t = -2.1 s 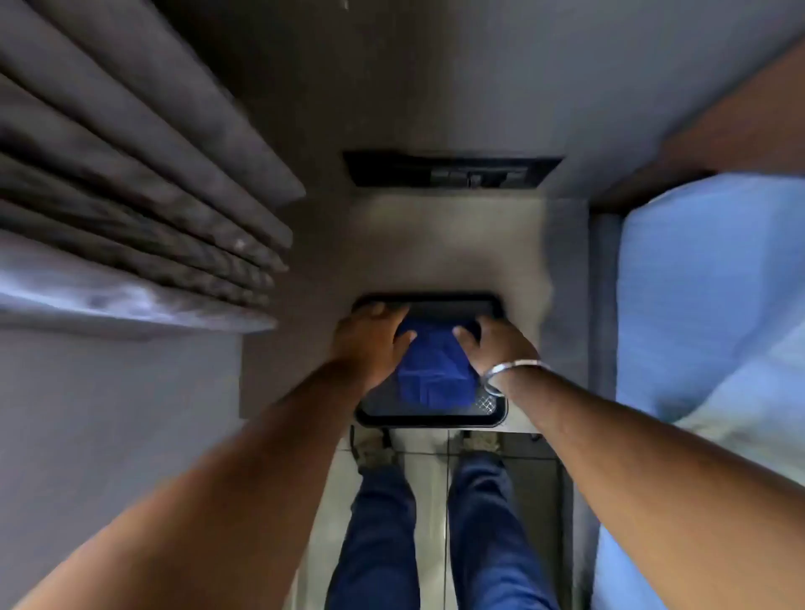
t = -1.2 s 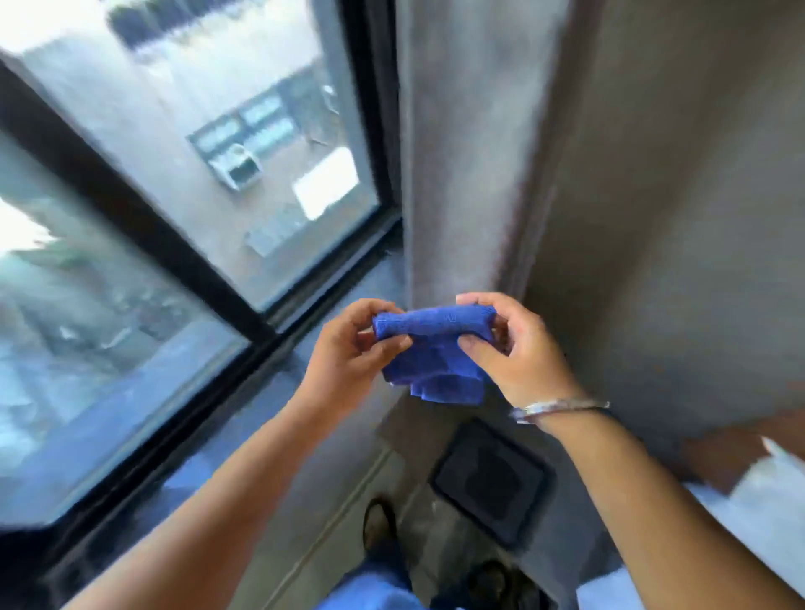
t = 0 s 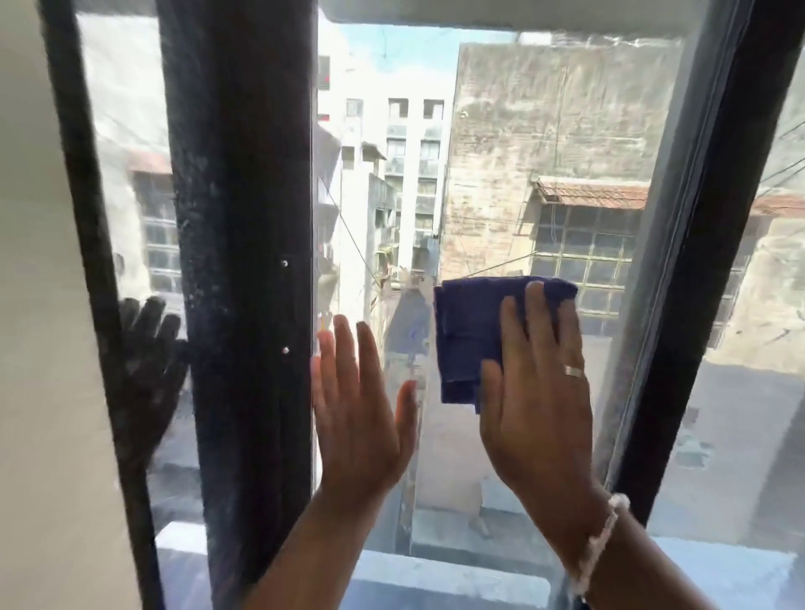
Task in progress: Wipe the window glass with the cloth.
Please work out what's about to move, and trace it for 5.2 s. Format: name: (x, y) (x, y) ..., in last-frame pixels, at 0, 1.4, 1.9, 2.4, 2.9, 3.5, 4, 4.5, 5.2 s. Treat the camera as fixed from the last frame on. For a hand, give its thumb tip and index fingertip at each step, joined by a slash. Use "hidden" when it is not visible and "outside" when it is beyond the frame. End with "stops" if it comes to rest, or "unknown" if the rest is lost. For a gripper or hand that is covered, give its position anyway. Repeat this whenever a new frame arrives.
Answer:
blue cloth: (497, 337) (514, 252) (445, 278) (446, 322) (505, 352) (560, 330) (500, 347) (472, 342) (492, 376)
left hand: (408, 371)/(359, 323) (408, 386)/(354, 333) (406, 386)/(354, 334) (405, 388)/(353, 335) (410, 390)/(356, 335) (403, 227)/(369, 147) (397, 228)/(375, 154) stops
right hand: (492, 354)/(519, 300) (477, 272)/(490, 216) (423, 298)/(419, 241) (425, 354)/(412, 300) (487, 375)/(468, 328) (494, 339)/(537, 279) (459, 355)/(466, 308) (431, 358)/(427, 311) (475, 387)/(453, 351)

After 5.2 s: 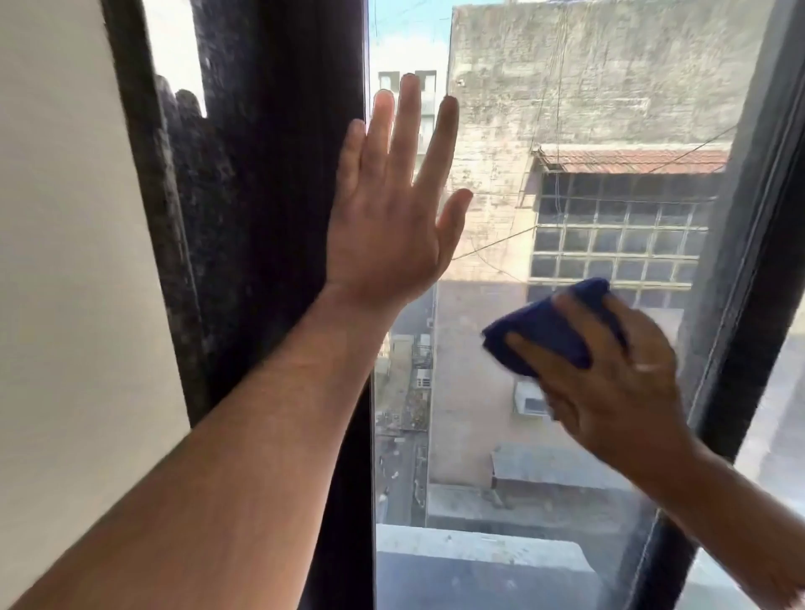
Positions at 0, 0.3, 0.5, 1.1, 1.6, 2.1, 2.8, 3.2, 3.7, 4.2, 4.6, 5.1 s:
blue cloth: (563, 340) (481, 351) (483, 322) (452, 337) (431, 363) (510, 348) (597, 316) (602, 328) (617, 269) (493, 440) (511, 339) (487, 345)
right hand: (541, 354)/(521, 316) (464, 369)/(428, 333) (476, 335)/(454, 284) (473, 369)/(427, 307) (459, 399)/(407, 335) (503, 370)/(472, 324) (558, 333)/(557, 280) (578, 354)/(555, 305) (596, 305)/(576, 253) (496, 464)/(444, 436) (471, 366)/(454, 321) (460, 368)/(430, 321)

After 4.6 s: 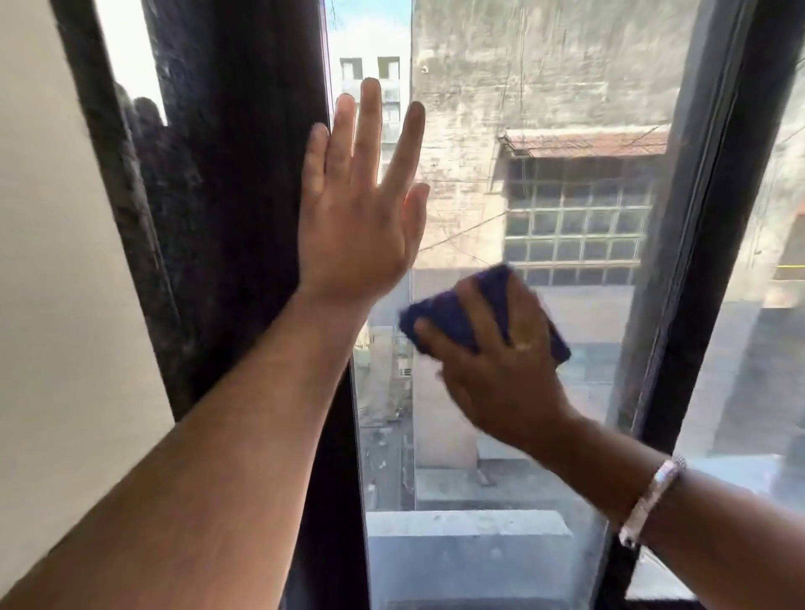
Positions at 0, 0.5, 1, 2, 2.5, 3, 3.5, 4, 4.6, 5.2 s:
blue cloth: (482, 325) (460, 331) (539, 258) outside outside outside outside outside (736, 340) outside
left hand: (412, 176)/(398, 103) (418, 175)/(403, 105) (413, 177)/(401, 104) outside/(758, 81) outside/(760, 83) outside/(758, 85) outside/(765, 83) outside/(768, 83) outside/(770, 84) (757, 220)/(740, 118)
right hand: (446, 352)/(427, 311) (436, 355)/(404, 312) (501, 287)/(485, 236) outside outside outside (798, 274)/outside (791, 285)/outside (671, 355)/(678, 310) (764, 248)/(775, 201)

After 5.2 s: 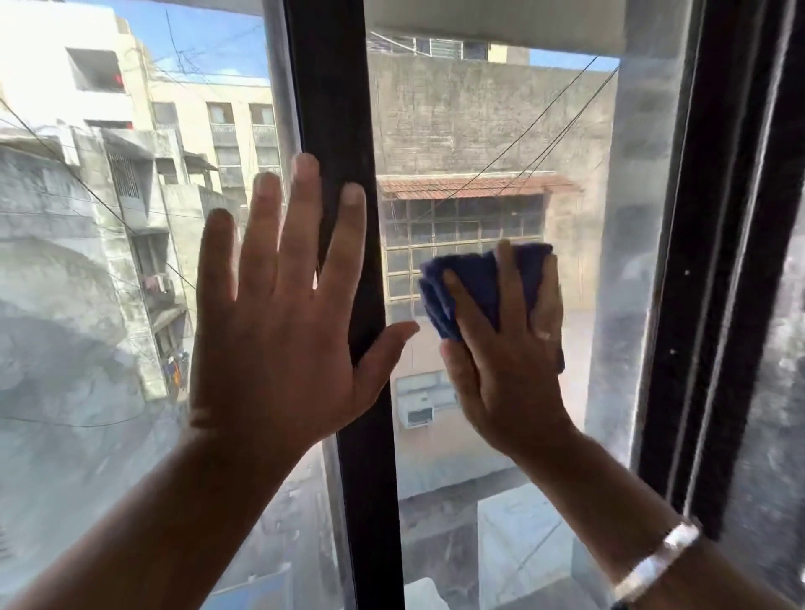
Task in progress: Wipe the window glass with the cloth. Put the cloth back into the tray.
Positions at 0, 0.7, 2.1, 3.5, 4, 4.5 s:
blue cloth: (491, 302) (595, 259) (570, 433) (453, 460) (478, 492) outside
left hand: (400, 304)/(339, 184) (384, 298)/(340, 185) (383, 293)/(345, 182) (381, 297)/(343, 186) (390, 374)/(376, 268) outside
right hand: (446, 325)/(449, 269) (558, 264)/(575, 232) (532, 437)/(556, 398) (408, 511)/(407, 442) (500, 486)/(482, 424) outside

